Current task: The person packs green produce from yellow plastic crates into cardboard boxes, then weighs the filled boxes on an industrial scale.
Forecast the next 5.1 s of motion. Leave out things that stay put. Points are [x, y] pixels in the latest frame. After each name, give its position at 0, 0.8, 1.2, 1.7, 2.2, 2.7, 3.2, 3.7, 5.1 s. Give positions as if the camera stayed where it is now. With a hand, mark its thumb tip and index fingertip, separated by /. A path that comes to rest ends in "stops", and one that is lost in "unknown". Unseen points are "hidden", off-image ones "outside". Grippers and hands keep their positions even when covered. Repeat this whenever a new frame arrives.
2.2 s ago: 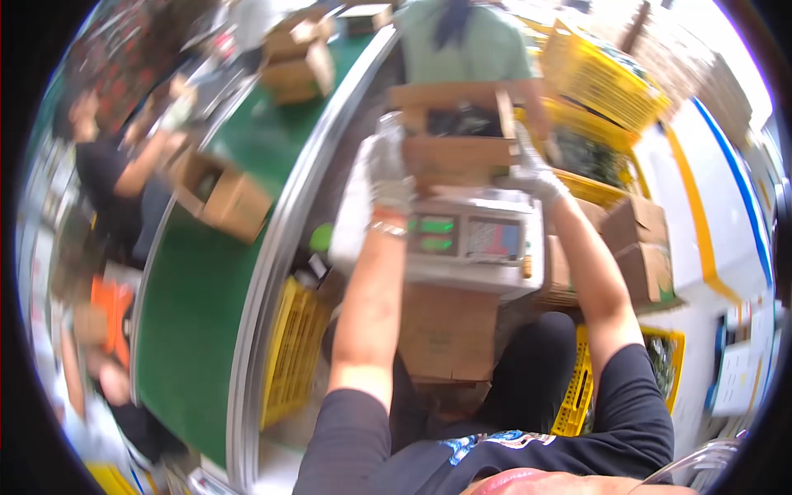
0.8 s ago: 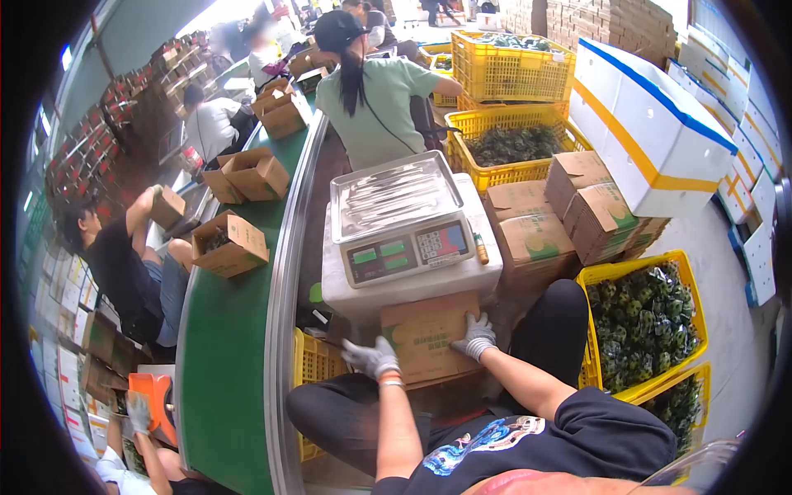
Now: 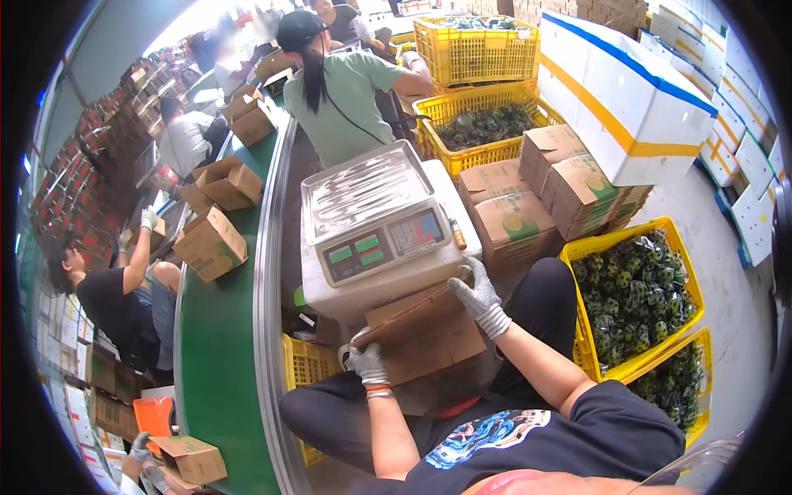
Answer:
printed cardboard box: [415, 319] [415, 324] [409, 323] [405, 334] [408, 335] [423, 318] [433, 325] [523, 267] [634, 302]
left hand: [373, 341]/[368, 332] [384, 344]/[364, 334] [396, 354]/[385, 348] [388, 335]/[361, 327] [390, 337]/[368, 326] [408, 333]/[404, 306] [442, 341]/[428, 306] [453, 289]/[428, 242] [607, 285]/[616, 286]
right hand: [445, 285]/[468, 256] [443, 342]/[431, 297] [433, 321]/[451, 279] [425, 330]/[415, 306] [437, 348]/[435, 314] [433, 327]/[437, 299] [661, 383]/[675, 381] [597, 412]/[620, 408] [597, 416]/[597, 417]

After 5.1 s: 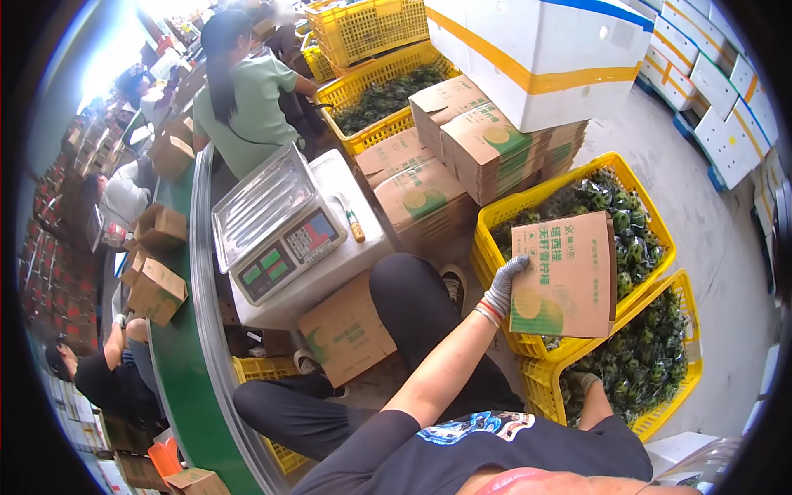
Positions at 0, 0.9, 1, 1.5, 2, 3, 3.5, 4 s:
printed cardboard box: [561, 275] [563, 271] [563, 269] [568, 303] [544, 251] [564, 301] [572, 308] [561, 294]
bunch of wrapped limes: hidden hidden hidden hidden hidden [587, 400] [633, 372] [559, 305]
left hand: [523, 258]/[540, 254] [519, 256]/[538, 251] [519, 256]/[538, 251] [531, 272]/[549, 266] [488, 250]/[506, 242] [526, 265]/[544, 261] [542, 275]/[553, 269] [528, 267]/[546, 259]
right hand: [566, 383]/[568, 383] [555, 378]/[561, 375] [557, 380]/[563, 374] [642, 300]/[637, 282] [576, 411]/[602, 391] [558, 425]/[576, 405] [629, 380]/[643, 361] [574, 446]/[598, 425]

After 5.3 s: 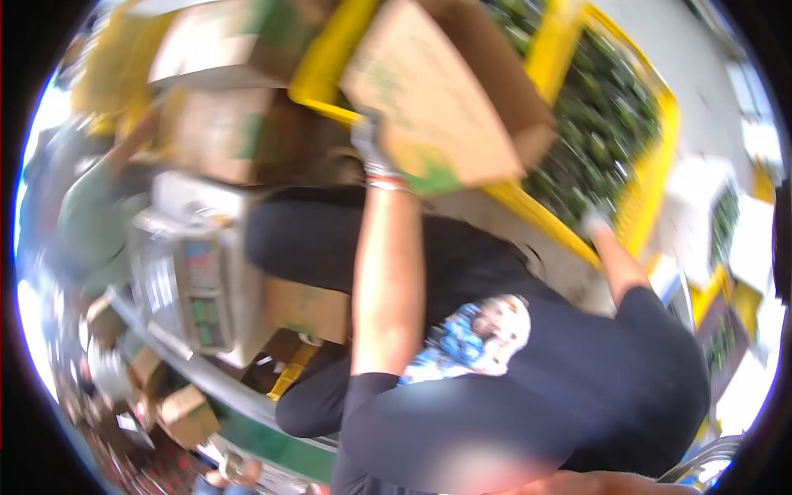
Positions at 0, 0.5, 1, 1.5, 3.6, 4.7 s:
printed cardboard box: [445, 99] [413, 84] [415, 88] [415, 111] [142, 322] [140, 340]
bunch of wrapped limes: hidden hidden [602, 134] [470, 65] hidden hidden
left hand: [372, 105]/[380, 100] [339, 123]/[362, 93] [340, 124]/[363, 94] [352, 132]/[378, 95] [144, 366]/[133, 372] [143, 371]/[133, 373]
right hand: [576, 228]/[585, 195] [587, 231]/[591, 207] [607, 153]/[600, 122] [483, 64]/[466, 15] [156, 285]/[132, 273] [120, 358]/[117, 356]

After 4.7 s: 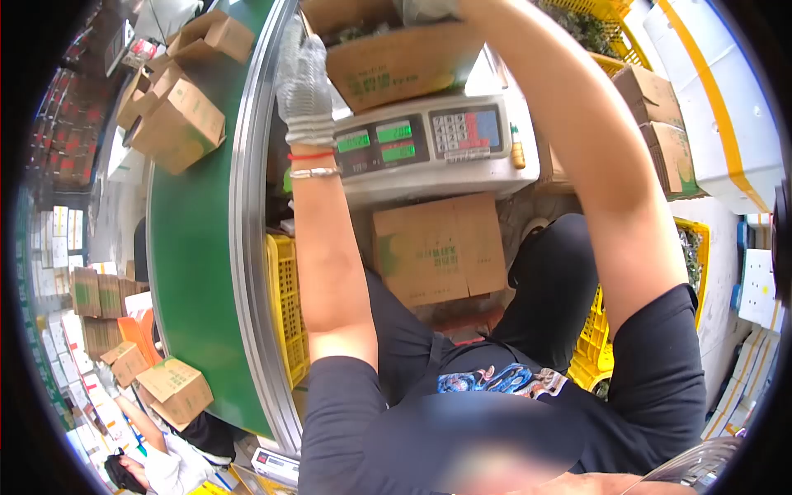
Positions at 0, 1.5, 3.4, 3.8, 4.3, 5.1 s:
printed cardboard box: [390, 52] [419, 48] [407, 36] [407, 36] [407, 36] [395, 39]
wrapped green lime: hidden hidden [348, 72] [344, 84] [387, 79] hidden
wrapped green lime: hidden hidden [669, 307] outside hidden hidden
left hand: [312, 49]/[293, 26] [384, 30]/[368, 21] [356, 57]/[377, 33] [314, 84]/[313, 41] [261, 91]/[296, 18] [322, 60]/[310, 37]
right hand: [366, 5]/outside [458, 11]/[442, 1] [671, 321]/[677, 289] [431, 1]/outside [424, 83]/[412, 36] [610, 130]/[608, 94]

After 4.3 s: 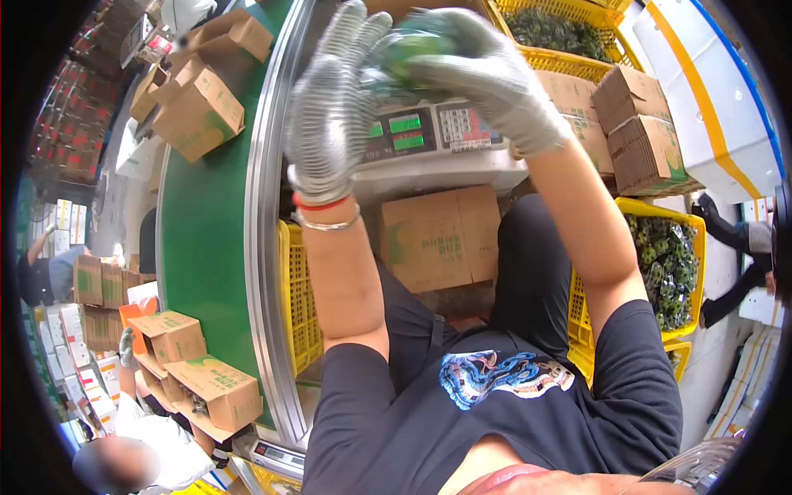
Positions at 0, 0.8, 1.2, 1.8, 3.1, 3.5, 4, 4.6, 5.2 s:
printed cardboard box: [402, 19] [405, 42] [413, 40] [411, 40] [198, 155] stops
printed cardboard box: [439, 238] [439, 238] [439, 238] [439, 238] [426, 239] [440, 238] [450, 226] [430, 257] [437, 256]
left hand: [323, 53]/[344, 10] [345, 53]/[335, 34] [372, 39]/[375, 24] [359, 37]/[374, 34] [285, 183]/[286, 187] [410, 248]/[389, 247] [400, 242]/[395, 231] [436, 259]/[389, 236] [434, 252]/[424, 239]
right hand: [437, 60]/[426, 30] [587, 105]/[584, 76] [430, 40]/[421, 37] [461, 63]/[451, 7] [412, 253]/[411, 224] [474, 229]/[494, 204] [513, 187]/[522, 170] [485, 258]/[475, 211] [477, 252]/[472, 231]

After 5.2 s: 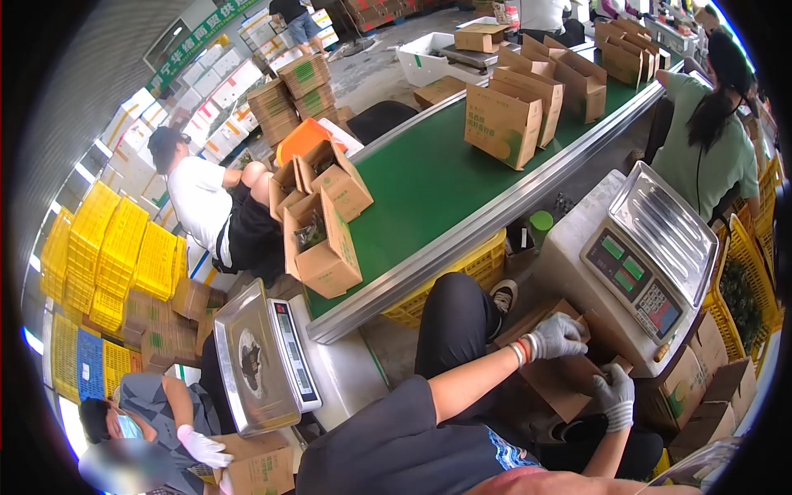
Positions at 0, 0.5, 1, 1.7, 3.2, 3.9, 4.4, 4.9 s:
printed cardboard box: [572, 361] [572, 353] [609, 360] [633, 404] outside hidden hidden hidden
left hand: [574, 357]/[579, 344] [579, 344]/[561, 300] [582, 343]/[582, 313] [584, 386]/[622, 357] outside unknown
right hand: [593, 384]/[604, 370] [599, 379]/[618, 353] [606, 370]/[635, 359] outside unknown

